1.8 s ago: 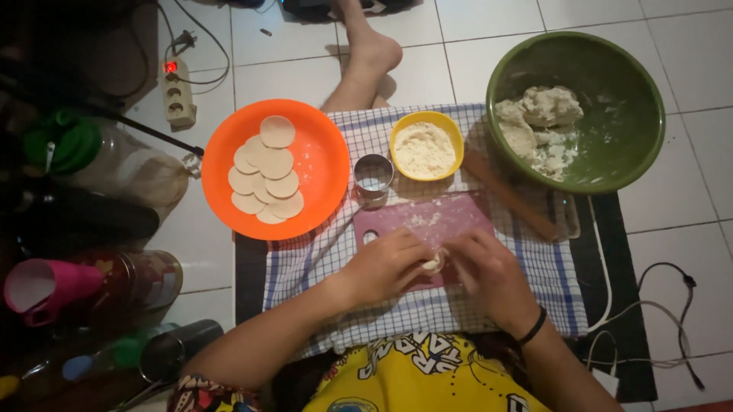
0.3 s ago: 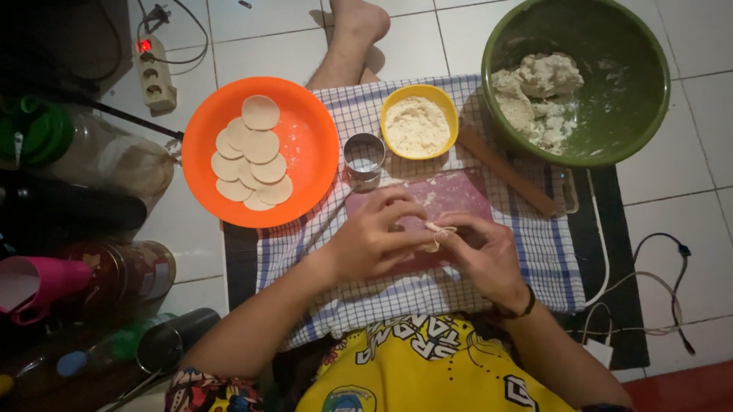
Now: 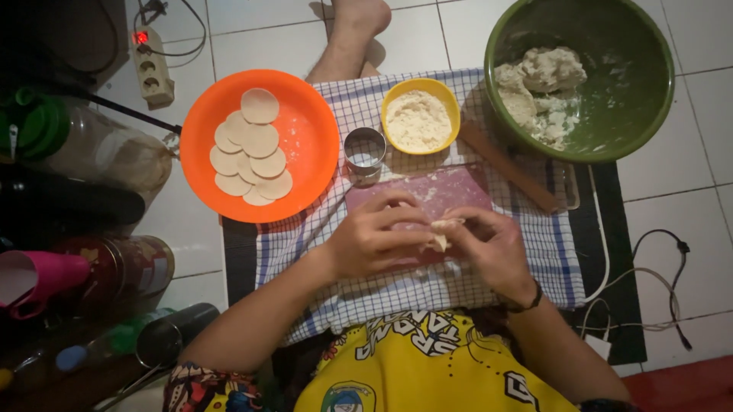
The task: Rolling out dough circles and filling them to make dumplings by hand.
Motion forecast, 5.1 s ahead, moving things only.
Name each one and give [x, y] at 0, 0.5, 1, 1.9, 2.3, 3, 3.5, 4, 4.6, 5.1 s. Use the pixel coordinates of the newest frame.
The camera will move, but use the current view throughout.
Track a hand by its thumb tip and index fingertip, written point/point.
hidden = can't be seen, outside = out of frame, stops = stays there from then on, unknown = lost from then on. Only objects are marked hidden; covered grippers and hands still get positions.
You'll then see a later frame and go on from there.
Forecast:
small piece of white dough: [440, 233] [439, 234] [421, 221] [410, 251] [461, 225] [435, 237] [434, 229] hidden hidden hidden
left hand: [429, 252]/[435, 238] [415, 225]/[408, 224] [402, 195]/[405, 193] [405, 197]/[410, 189] [406, 203]/[410, 193] stops
right hand: [441, 225]/[441, 219] [452, 248]/[433, 239] [428, 221]/[417, 216] [420, 254]/[404, 253] [458, 229]/[456, 223] [438, 241]/[432, 227] [437, 237]/[434, 230] [410, 234]/[401, 226] [415, 234]/[410, 225] [414, 228]/[414, 223]

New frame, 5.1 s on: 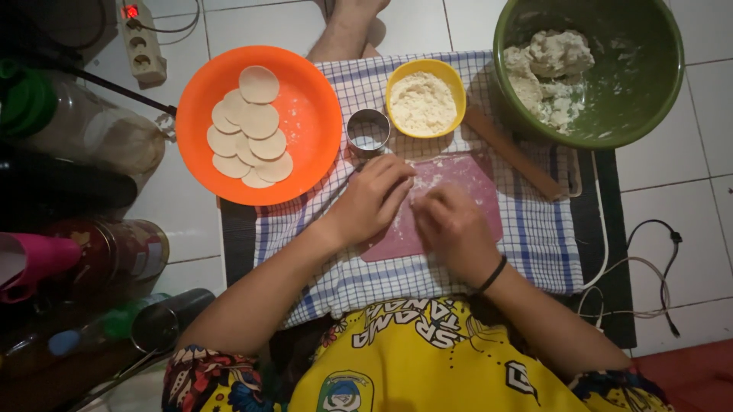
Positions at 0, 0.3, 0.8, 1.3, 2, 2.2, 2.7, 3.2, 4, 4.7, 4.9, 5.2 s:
small piece of white dough: hidden hidden hidden hidden [415, 197] [413, 197] [408, 197] [404, 199] [401, 191] stops
left hand: [410, 185]/[415, 176] [409, 185]/[417, 175] [410, 186]/[415, 175] [410, 188]/[415, 176] [404, 179]/[411, 168] [408, 179]/[418, 165] [405, 172]/[415, 160] [404, 171]/[408, 154] [394, 165]/[402, 154] [387, 162]/[398, 149] [390, 162]/[400, 149] [395, 164]/[404, 149]
right hand: [417, 210]/[418, 205] [444, 165]/[442, 158] [482, 211]/[470, 202] [480, 241]/[473, 239] [411, 192]/[394, 187] [406, 191]/[387, 190] [409, 199]/[390, 201] [405, 193]/[388, 200] [404, 185]/[386, 185] [401, 208]/[380, 184] [400, 191]/[379, 184] [401, 186]/[386, 195]

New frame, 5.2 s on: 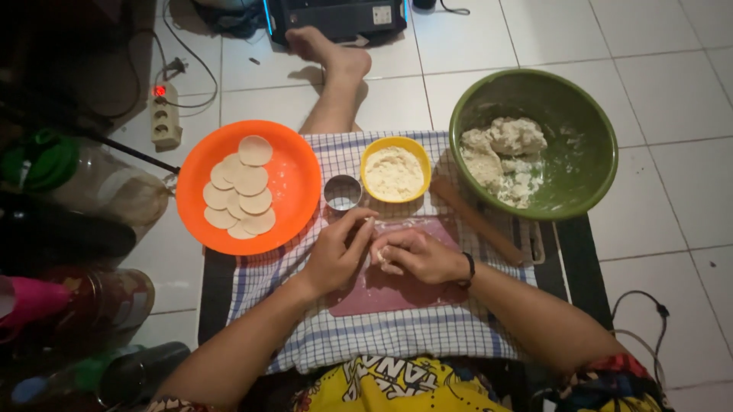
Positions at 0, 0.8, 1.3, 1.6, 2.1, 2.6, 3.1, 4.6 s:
small piece of white dough: [383, 256] [376, 254] [385, 253] [381, 251] [380, 254] [380, 260] [388, 261] [402, 251]
right hand: [382, 250]/[368, 257] [383, 252]/[364, 249] [387, 246]/[371, 253] [389, 247]/[369, 249] [395, 251]/[364, 243] [395, 271]/[371, 241] [386, 277]/[372, 258] [389, 249]/[394, 271]

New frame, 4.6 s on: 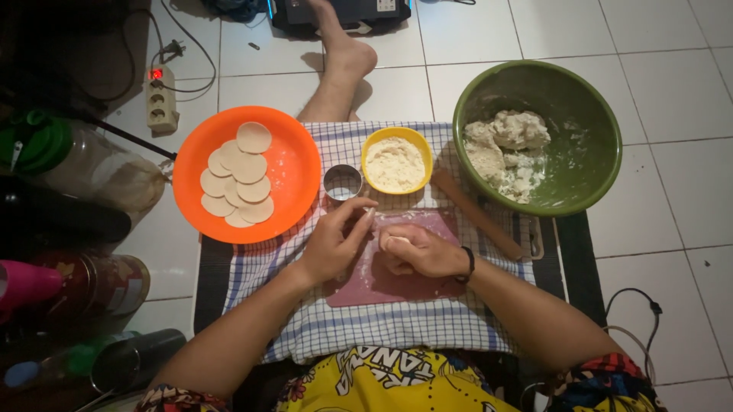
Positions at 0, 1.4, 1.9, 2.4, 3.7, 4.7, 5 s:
right hand: [385, 238]/[390, 260] [384, 246]/[402, 272] [385, 239]/[402, 263] [379, 251]/[392, 269] [381, 258]/[368, 252] [384, 247]/[381, 263] [381, 252]/[395, 273]

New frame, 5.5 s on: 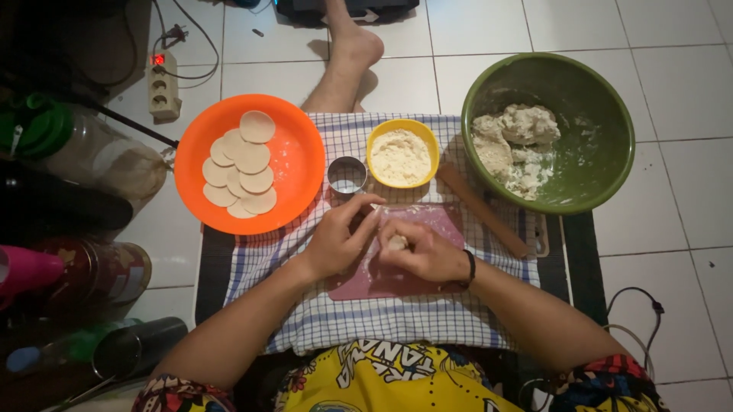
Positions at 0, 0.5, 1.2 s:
right hand: [382, 257]/[380, 252] [379, 268]/[386, 258] [386, 245]/[391, 264]

